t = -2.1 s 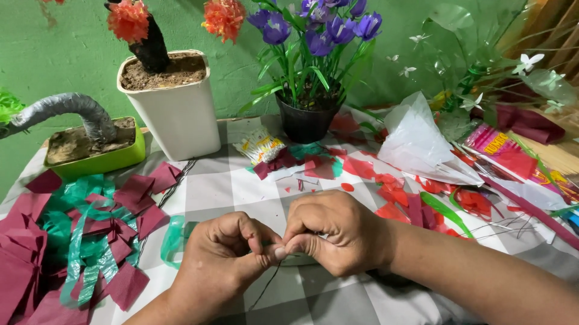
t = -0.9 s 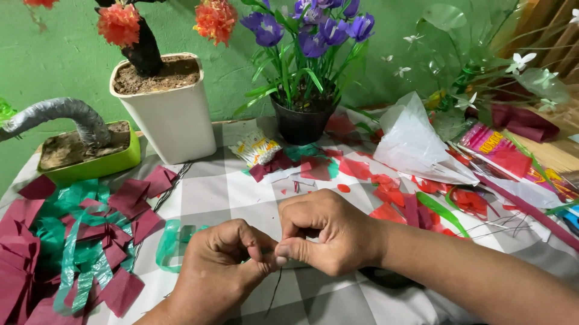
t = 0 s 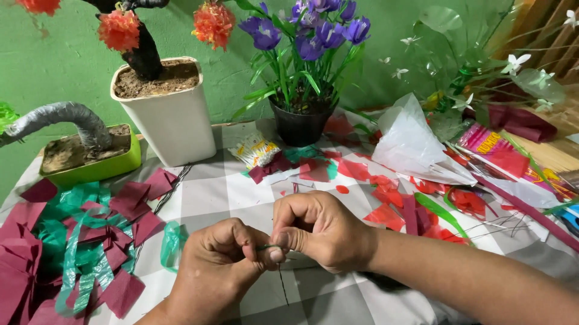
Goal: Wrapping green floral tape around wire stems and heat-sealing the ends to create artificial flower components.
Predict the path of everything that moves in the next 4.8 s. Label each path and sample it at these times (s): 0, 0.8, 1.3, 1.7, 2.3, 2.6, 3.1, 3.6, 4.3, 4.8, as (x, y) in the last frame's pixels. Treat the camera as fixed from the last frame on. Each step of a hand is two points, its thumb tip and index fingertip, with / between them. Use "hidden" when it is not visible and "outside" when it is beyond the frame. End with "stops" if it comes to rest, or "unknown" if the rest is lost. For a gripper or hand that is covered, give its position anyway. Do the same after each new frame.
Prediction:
long green tape strip: (173, 244) (182, 238) (180, 239) (181, 238) (179, 239) (180, 238) stops
left hand: (278, 254)/(249, 262) (270, 244)/(257, 236) (278, 256)/(268, 236) (282, 265)/(272, 209) (276, 260)/(267, 207) (275, 254)/(265, 210) (276, 253)/(265, 217) (276, 252)/(268, 217) (279, 253)/(270, 221) (275, 254)/(269, 224)
right hand: (274, 237)/(281, 243) (276, 237)/(292, 238) (270, 242)/(288, 244) (267, 244)/(293, 244) (279, 245)/(258, 233) (274, 240)/(276, 243) (283, 233)/(264, 223) (273, 242)/(282, 240) (278, 230)/(272, 240) (277, 226)/(283, 232)

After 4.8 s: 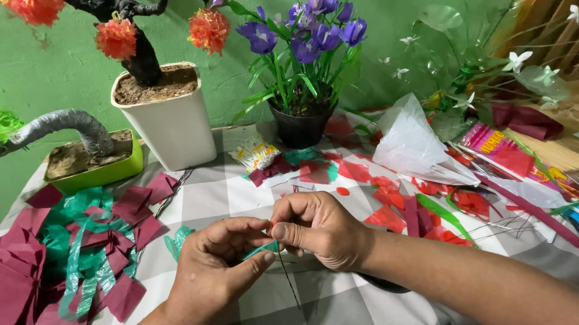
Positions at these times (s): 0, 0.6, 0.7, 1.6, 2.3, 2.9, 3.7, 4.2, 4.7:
thin wire stem with red bud: (283, 266) (277, 269) (275, 268) (280, 254) (277, 261) (275, 267) stops
left hand: (271, 258)/(264, 228) (276, 257)/(265, 239) (273, 257)/(262, 239) (270, 256)/(263, 240) (270, 249)/(277, 247) (274, 251)/(267, 264) (279, 256)/(277, 262) (278, 257)/(270, 264) (275, 257)/(273, 263)
right hand: (272, 230)/(279, 235) (265, 241)/(280, 241) (267, 242)/(270, 239) (273, 226)/(281, 235) (268, 238)/(276, 247) (265, 243)/(278, 246) (262, 250)/(274, 247) (264, 246)/(274, 248) (271, 243)/(254, 239)

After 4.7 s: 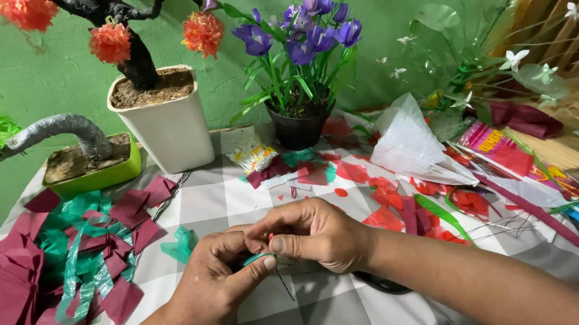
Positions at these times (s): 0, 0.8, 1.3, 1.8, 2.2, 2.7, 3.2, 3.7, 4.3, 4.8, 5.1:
left hand: (274, 258)/(272, 265) (274, 258)/(275, 264) (273, 256)/(264, 266) (273, 257)/(262, 265) (255, 247)/(269, 243) (277, 258)/(273, 259) (274, 257)/(275, 262) (279, 258)/(264, 266) (277, 258)/(265, 266) (274, 260)/(275, 263) (274, 258)/(265, 266)
right hand: (270, 245)/(253, 241) (269, 245)/(254, 245) (264, 241)/(280, 242) (266, 239)/(274, 246) (275, 230)/(279, 241) (268, 241)/(278, 246) (266, 246)/(261, 248) (266, 242)/(280, 243) (263, 241)/(285, 238) (265, 246)/(257, 247) (261, 243)/(274, 247)

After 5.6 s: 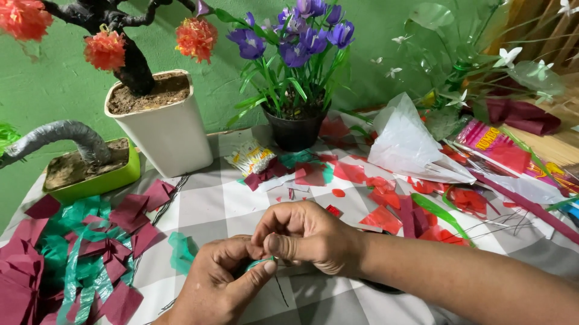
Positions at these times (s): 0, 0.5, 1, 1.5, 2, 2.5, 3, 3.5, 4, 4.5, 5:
left hand: (276, 261)/(278, 267) (276, 262)/(268, 278) (274, 263)/(268, 270) (268, 260)/(272, 250) (272, 260)/(259, 241) (270, 260)/(251, 248) (269, 262)/(251, 246) (271, 262)/(253, 250) (271, 262)/(249, 251) (267, 266)/(257, 243) (273, 265)/(259, 241)
right hand: (265, 247)/(261, 246) (259, 258)/(282, 251) (265, 247)/(267, 253) (267, 238)/(276, 245) (262, 247)/(280, 245) (265, 247)/(263, 253) (274, 229)/(255, 230) (262, 252)/(274, 254) (266, 252)/(264, 257) (267, 245)/(267, 251) (265, 254)/(274, 258)

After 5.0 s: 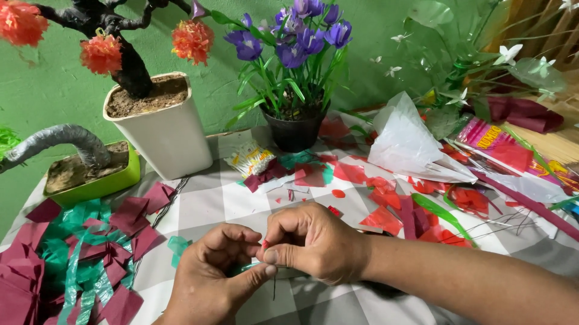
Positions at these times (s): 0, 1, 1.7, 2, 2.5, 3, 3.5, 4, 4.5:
thin wire stem with red bud: (274, 274) (281, 268) (289, 265) (302, 255) (330, 218) (329, 231) (324, 249) (303, 249) (296, 255)
long green tape strip: (177, 249) (179, 254) (180, 258) (256, 250) (174, 244) (208, 292) (243, 303) (289, 242) (267, 253)
left hand: (272, 267)/(257, 243) (259, 271)/(252, 246) (269, 264)/(266, 239) (240, 258)/(252, 237) (69, 275)/(84, 252) outside/(0, 265) (296, 239)/(302, 231) (285, 244)/(283, 253) (292, 252)/(289, 252)
right hand: (262, 256)/(272, 259) (266, 246)/(272, 251) (271, 240)/(283, 247) (280, 226)/(293, 237) (307, 183)/(311, 191) (300, 198)/(309, 208) (298, 225)/(304, 233) (286, 225)/(294, 232) (280, 233)/(288, 239)

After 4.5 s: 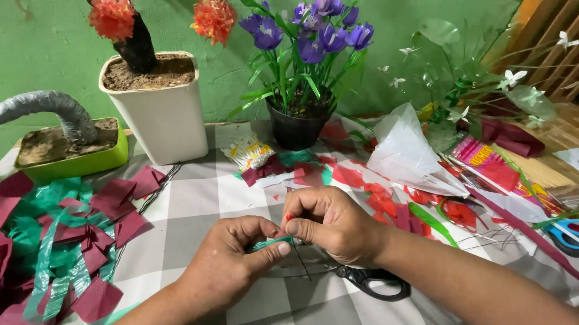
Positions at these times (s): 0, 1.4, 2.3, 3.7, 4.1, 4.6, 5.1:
thin wire stem with red bud: (296, 248) (282, 256) (288, 262) (290, 252) (291, 254) (296, 234) (292, 242)
long green tape strip: (264, 245) (254, 247) (257, 253) (260, 251) (259, 253) (270, 247) (286, 243)
left hand: (289, 246)/(286, 246) (284, 241)/(279, 256) (288, 252)/(290, 257) (291, 248)/(295, 252) (291, 251)/(289, 258) (276, 261)/(279, 231) (287, 247)/(280, 255)
right hand: (284, 225)/(291, 232) (280, 233)/(282, 230) (285, 240)/(269, 236) (279, 231)/(305, 232) (287, 232)/(286, 235) (292, 212)/(310, 217) (283, 226)/(304, 228)

